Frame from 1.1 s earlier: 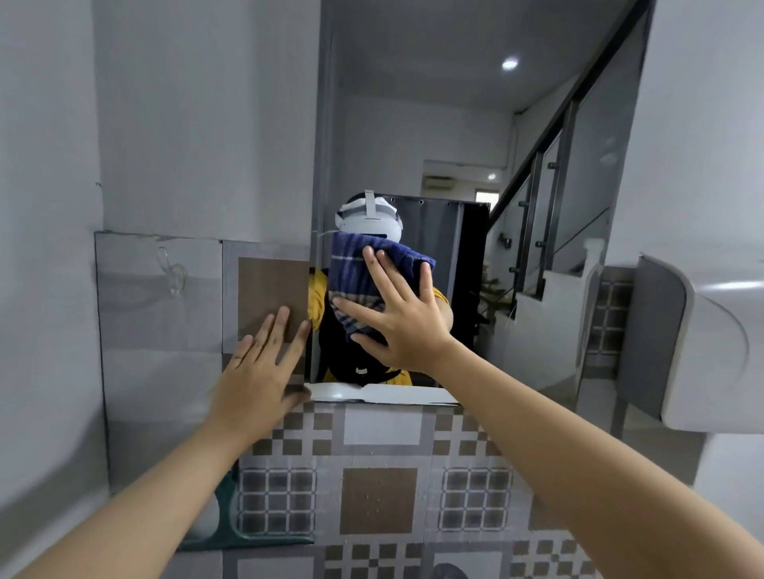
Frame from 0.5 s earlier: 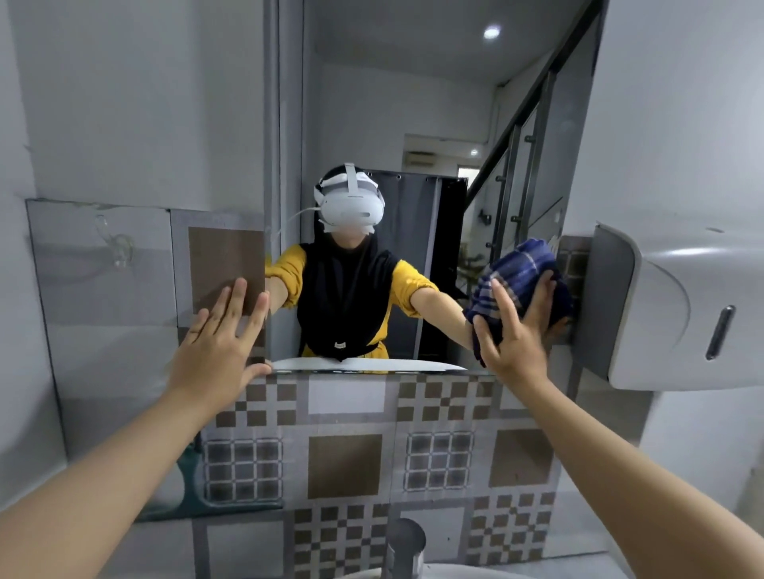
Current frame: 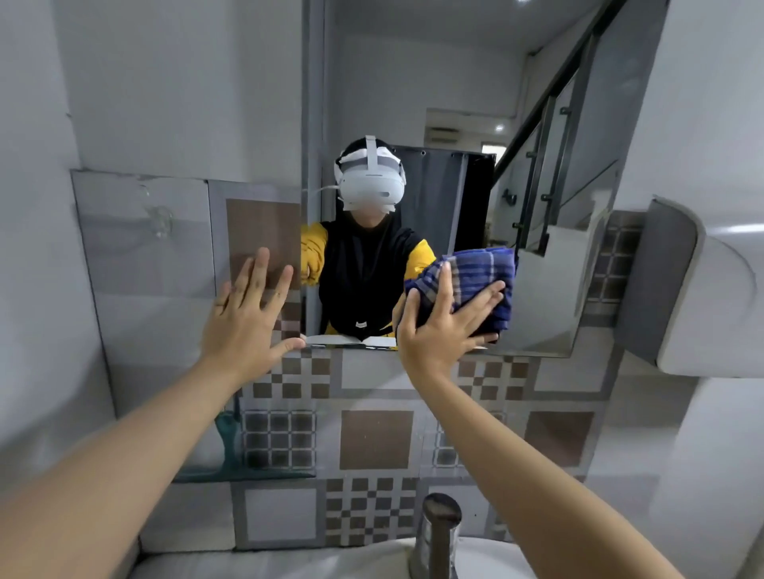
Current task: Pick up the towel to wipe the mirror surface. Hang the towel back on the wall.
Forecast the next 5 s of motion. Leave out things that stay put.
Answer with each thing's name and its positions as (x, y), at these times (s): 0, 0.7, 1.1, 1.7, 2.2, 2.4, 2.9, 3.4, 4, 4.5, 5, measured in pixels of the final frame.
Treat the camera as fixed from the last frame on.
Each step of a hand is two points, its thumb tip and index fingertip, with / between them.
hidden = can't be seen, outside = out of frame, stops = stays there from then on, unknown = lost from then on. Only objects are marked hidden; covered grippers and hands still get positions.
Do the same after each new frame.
blue plaid towel: (468, 286) (406, 294) (547, 328) (397, 329) (281, 330) (240, 341) (176, 363) (131, 331) (141, 233) (148, 257) (146, 256)
left hand: (308, 340)/(287, 264) (305, 343)/(278, 266) (305, 345)/(280, 266) (289, 335)/(278, 266) (227, 310)/(248, 307) (215, 296)/(231, 276) (148, 292)/(155, 275) (107, 255)/(92, 256) (94, 160)/(119, 155) (118, 212)/(134, 203) (135, 211)/(140, 192)
right hand: (412, 289)/(444, 265) (382, 338)/(375, 310) (505, 335)/(538, 306) (340, 327)/(378, 305) (248, 346)/(258, 317) (249, 307)/(227, 314) (178, 292)/(185, 266) (150, 259)/(158, 252) (131, 172)/(150, 154) (137, 190)/(160, 190) (158, 211)/(164, 201)

